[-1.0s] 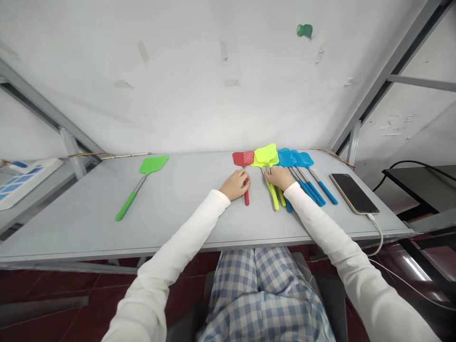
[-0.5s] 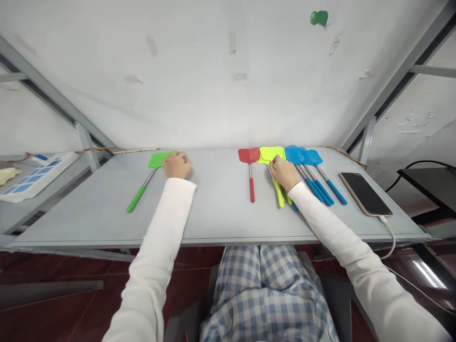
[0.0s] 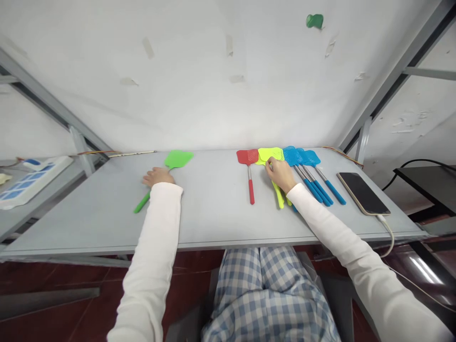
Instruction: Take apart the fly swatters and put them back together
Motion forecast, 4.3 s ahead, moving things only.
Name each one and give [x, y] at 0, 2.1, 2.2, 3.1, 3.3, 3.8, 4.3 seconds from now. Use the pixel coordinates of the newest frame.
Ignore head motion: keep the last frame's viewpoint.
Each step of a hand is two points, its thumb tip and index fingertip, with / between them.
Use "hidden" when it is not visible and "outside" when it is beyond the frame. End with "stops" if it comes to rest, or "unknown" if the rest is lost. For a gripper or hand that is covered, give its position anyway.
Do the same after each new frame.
green fly swatter: hidden [261, 161] [264, 160] [270, 158] [267, 162] [253, 158] [250, 166]
right hand: [268, 163]/[268, 165] [273, 155]/[279, 163] unknown

